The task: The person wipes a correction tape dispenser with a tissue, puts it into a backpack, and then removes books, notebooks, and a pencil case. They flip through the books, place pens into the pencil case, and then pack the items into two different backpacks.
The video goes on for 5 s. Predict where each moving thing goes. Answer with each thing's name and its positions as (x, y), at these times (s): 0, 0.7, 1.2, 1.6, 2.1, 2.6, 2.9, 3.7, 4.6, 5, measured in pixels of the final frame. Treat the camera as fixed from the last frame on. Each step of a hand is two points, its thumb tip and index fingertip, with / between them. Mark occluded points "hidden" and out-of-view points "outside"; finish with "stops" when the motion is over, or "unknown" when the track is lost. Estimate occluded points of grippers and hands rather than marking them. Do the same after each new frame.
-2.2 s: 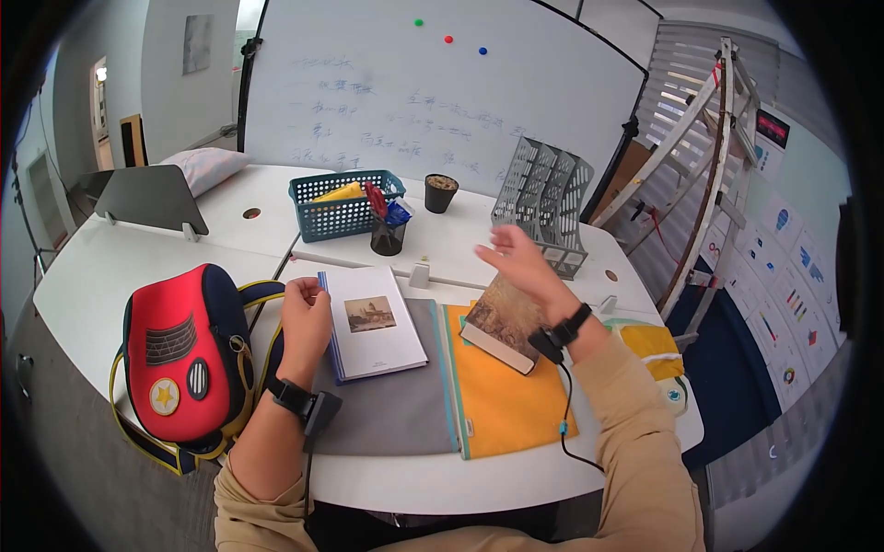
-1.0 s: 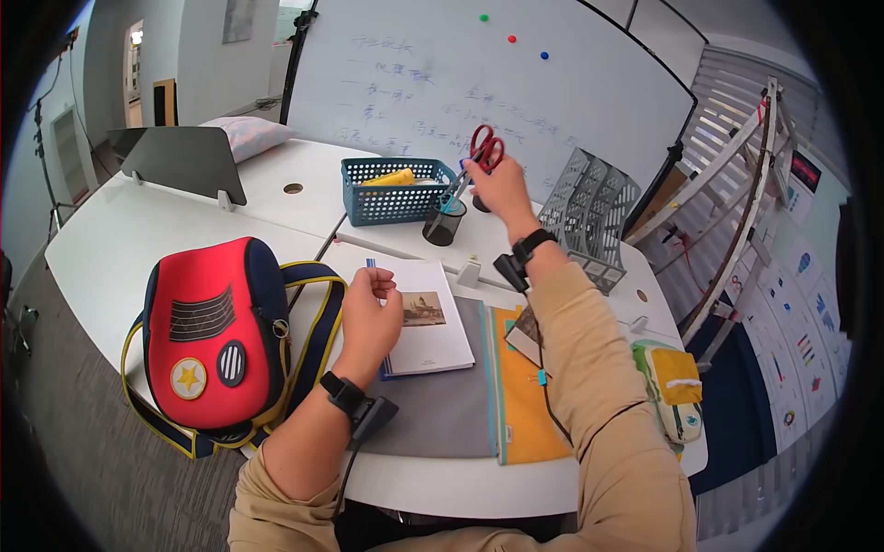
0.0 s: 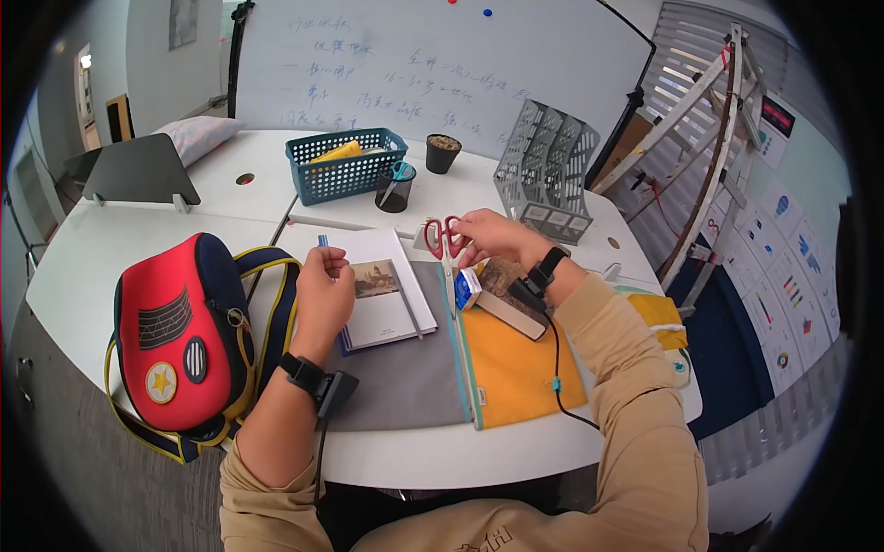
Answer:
red-handled scissors: (445, 248) (419, 264) stops
blue plastic tissue packet: (467, 287) (467, 287) (467, 287) (467, 287) (472, 285) (457, 297) (453, 310) (455, 314) (456, 295) (452, 298)
teal-handled scissors: (399, 175) (398, 172) (400, 168) (443, 219) (452, 334) stops
left hand: (344, 268)/(339, 257) (346, 268)/(342, 257) (351, 271)/(347, 260) (357, 271)/(353, 261) (385, 283)/(380, 273) (449, 326)/(440, 282) (445, 321)/(455, 283) (436, 313)/(449, 291) (423, 302)/(434, 286) (439, 307)/(437, 283)
right hand: (454, 226)/(450, 239) (398, 167)/(399, 149) (399, 168)/(402, 158) (449, 221)/(451, 211) (470, 306)/(470, 264) (470, 305)/(465, 275) (459, 316)/(457, 296) (456, 336)/(451, 302) (460, 308)/(465, 298) (456, 321)/(458, 305)

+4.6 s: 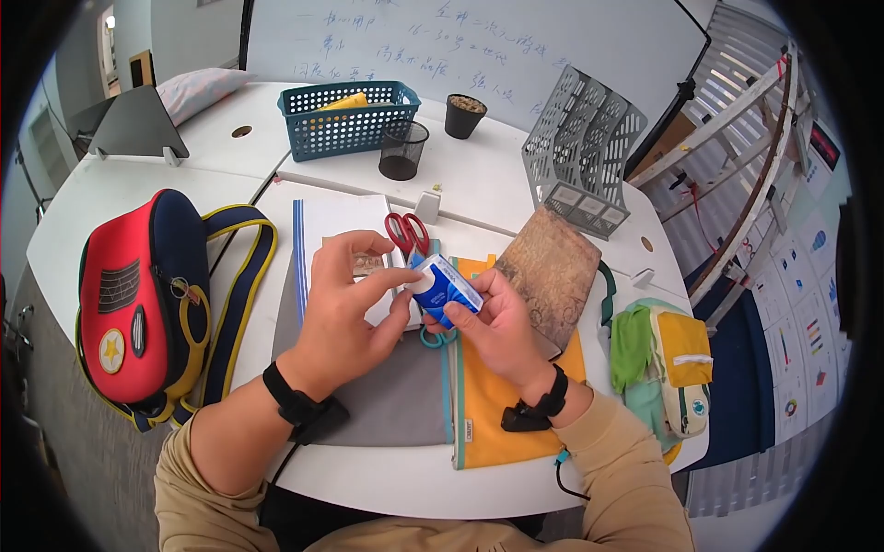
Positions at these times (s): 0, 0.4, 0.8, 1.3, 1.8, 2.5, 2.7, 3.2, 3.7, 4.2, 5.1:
blue plastic tissue packet: (445, 290) (439, 292) (441, 305) (442, 310) (440, 311) (433, 309) (428, 311) (425, 302) (427, 286) (423, 287) (456, 255)
small stack of folded white tissues: hidden hidden hidden hidden hidden hidden (428, 297) (421, 282) (408, 269) (397, 271) (448, 324)
left hand: (397, 295)/(411, 277) (418, 304)/(418, 272) (418, 308)/(409, 290) (416, 310)/(404, 301) (411, 308)/(408, 295) (401, 298)/(402, 290) (403, 298)/(402, 289) (393, 283)/(393, 274) (394, 273)/(383, 273) (388, 271)/(381, 271) (397, 275)/(398, 259)
right hand: (448, 307)/(457, 294) (440, 324)/(447, 302) (456, 303)/(439, 286) (459, 304)/(454, 314) (460, 299)/(453, 302) (459, 300)/(442, 302) (457, 300)/(441, 310) (453, 304)/(437, 311) (443, 312)/(443, 299) (446, 310)/(454, 308) (485, 285)/(480, 276)

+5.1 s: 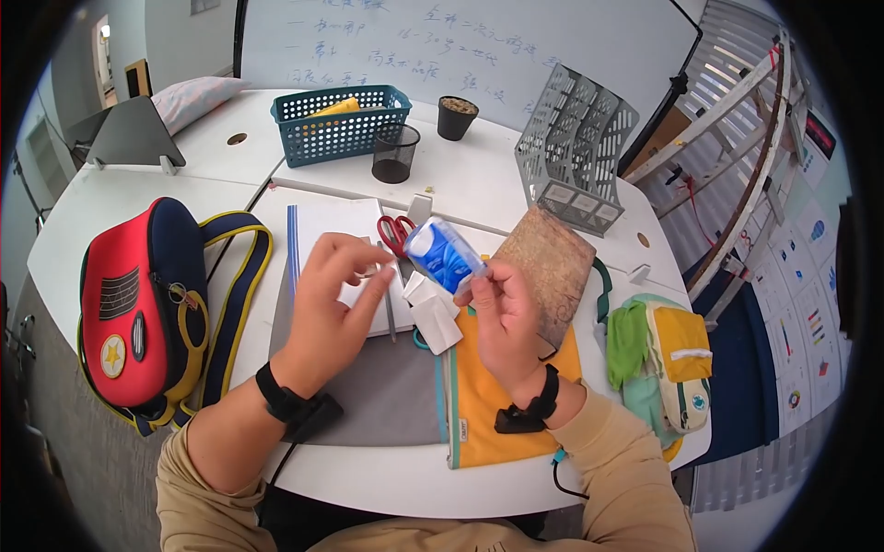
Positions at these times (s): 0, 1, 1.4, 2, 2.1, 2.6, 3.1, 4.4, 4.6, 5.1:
blue plastic tissue packet: (445, 255) (422, 279) (447, 273) (483, 237) (477, 238) (438, 274) (435, 283) (440, 247) (455, 242) (455, 242)
folded white tissue: hidden (388, 266) (390, 260) (409, 263) (410, 270) (396, 268) stops
left hand: (387, 275)/(387, 260) (387, 272)/(381, 269) (364, 254)/(362, 257) (382, 271)/(379, 237) (381, 273)/(377, 238) (395, 280)/(401, 243) (405, 290)/(419, 261) (333, 234)/(350, 241) (336, 234)/(352, 243) (344, 238)/(359, 248)
right hand: (475, 284)/(470, 275) (454, 298)/(450, 293) (480, 285)/(475, 280) (511, 264)/(505, 261) (507, 265)/(501, 260) (475, 281)/(467, 278) (472, 281)/(461, 280) (494, 263)/(502, 235) (444, 304)/(451, 268) (436, 335)/(434, 298)

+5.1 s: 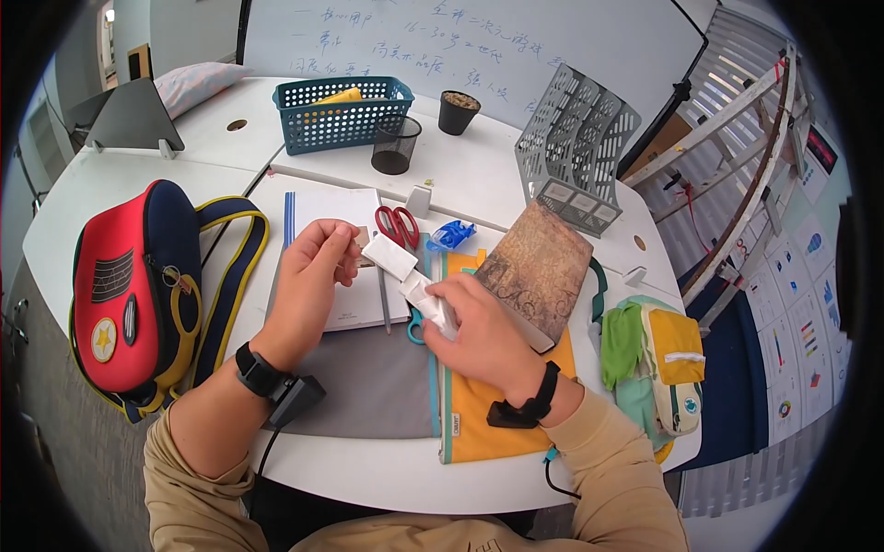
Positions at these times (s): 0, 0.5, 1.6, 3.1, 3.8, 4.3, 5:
left hand: (343, 225)/(357, 235) (374, 254)/(379, 253) (335, 261)/(341, 240) (339, 258)/(338, 232) (335, 254)/(336, 230) (326, 246)/(329, 224) (333, 249)/(338, 227)
right hand: (432, 327)/(431, 290) (420, 319)/(436, 262) (465, 289)/(463, 258) (465, 283)/(466, 246) (471, 285)/(474, 255) (631, 320)/(644, 297) (686, 424)/(690, 421)

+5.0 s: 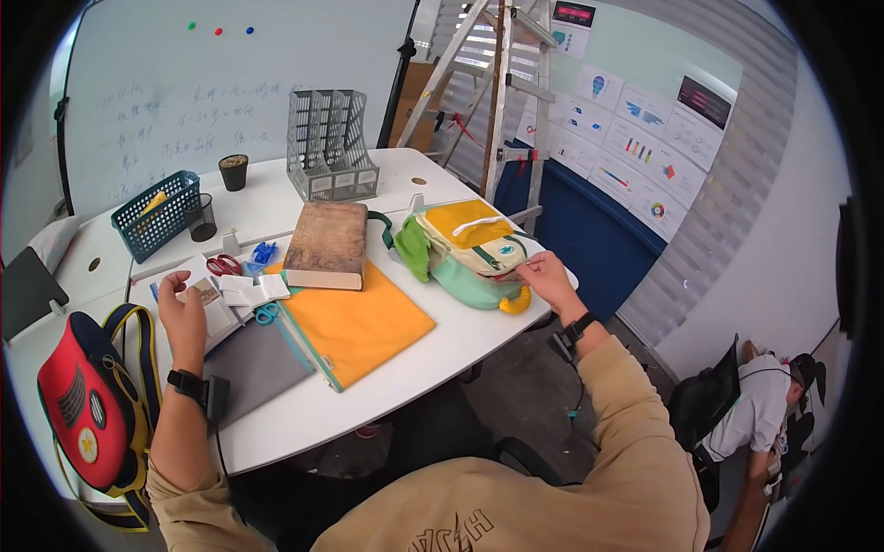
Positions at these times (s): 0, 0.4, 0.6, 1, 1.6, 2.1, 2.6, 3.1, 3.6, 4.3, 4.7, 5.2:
green and yellow small backpack: (467, 253) (464, 253) (461, 252) (464, 247) (501, 229) (502, 205) (496, 211) (498, 222) (490, 230) (483, 233) stops
pair of thick books, one with a red, white and black cover: hidden (497, 267) (490, 265) (495, 266) (542, 189) (545, 157) (538, 156) (529, 179) (517, 179) (508, 185) (531, 161) (372, 155)
right hand: (512, 263)/(520, 261) (497, 245)/(489, 254) (487, 242)/(484, 254) (500, 227)/(479, 235) (526, 158)/(546, 171) (526, 132)/(544, 141) (520, 145)/(525, 143) (512, 168)/(525, 166) (513, 192)/(505, 163) (505, 203)/(514, 155) (532, 146)/(548, 112) (384, 175)/(393, 109)

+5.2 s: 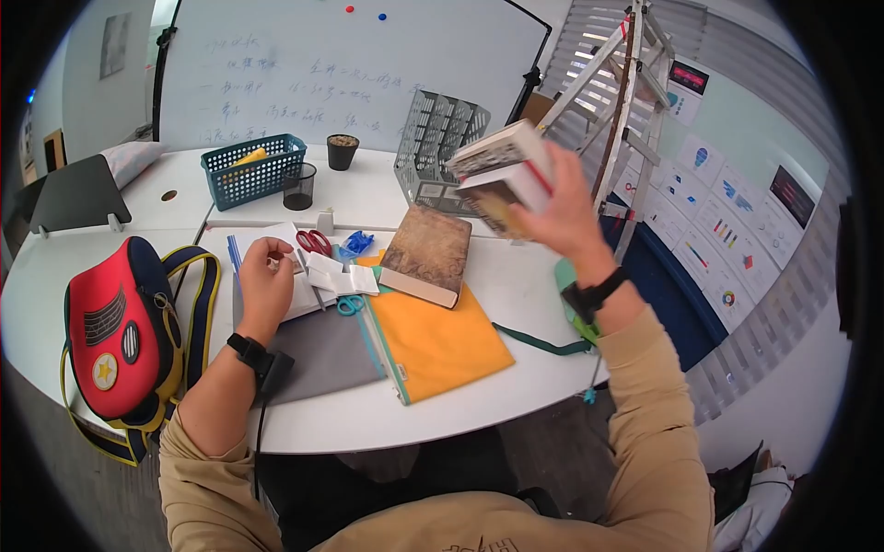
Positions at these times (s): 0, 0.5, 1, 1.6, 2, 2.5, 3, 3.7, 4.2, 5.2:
pair of thick books, one with a red, white and black cover: (503, 179) (432, 233) stops
red and navy car-shaped backpack: (123, 333) (123, 333) (123, 333) (123, 333) (118, 324) (121, 325) (117, 340) (108, 347) stops
left hand: (284, 260)/(285, 251) (286, 260)/(287, 251) (291, 263)/(293, 254) (280, 289)/(275, 268) (160, 311)/(152, 284) (170, 326)/(172, 317) (123, 441)/(123, 433) (72, 408)/(76, 407) (55, 330)/(59, 332) (69, 381)/(69, 392)
right hand: (520, 205)/(547, 143) (427, 267)/(440, 232) (395, 343)/(390, 340) (394, 322)/(390, 324) stops

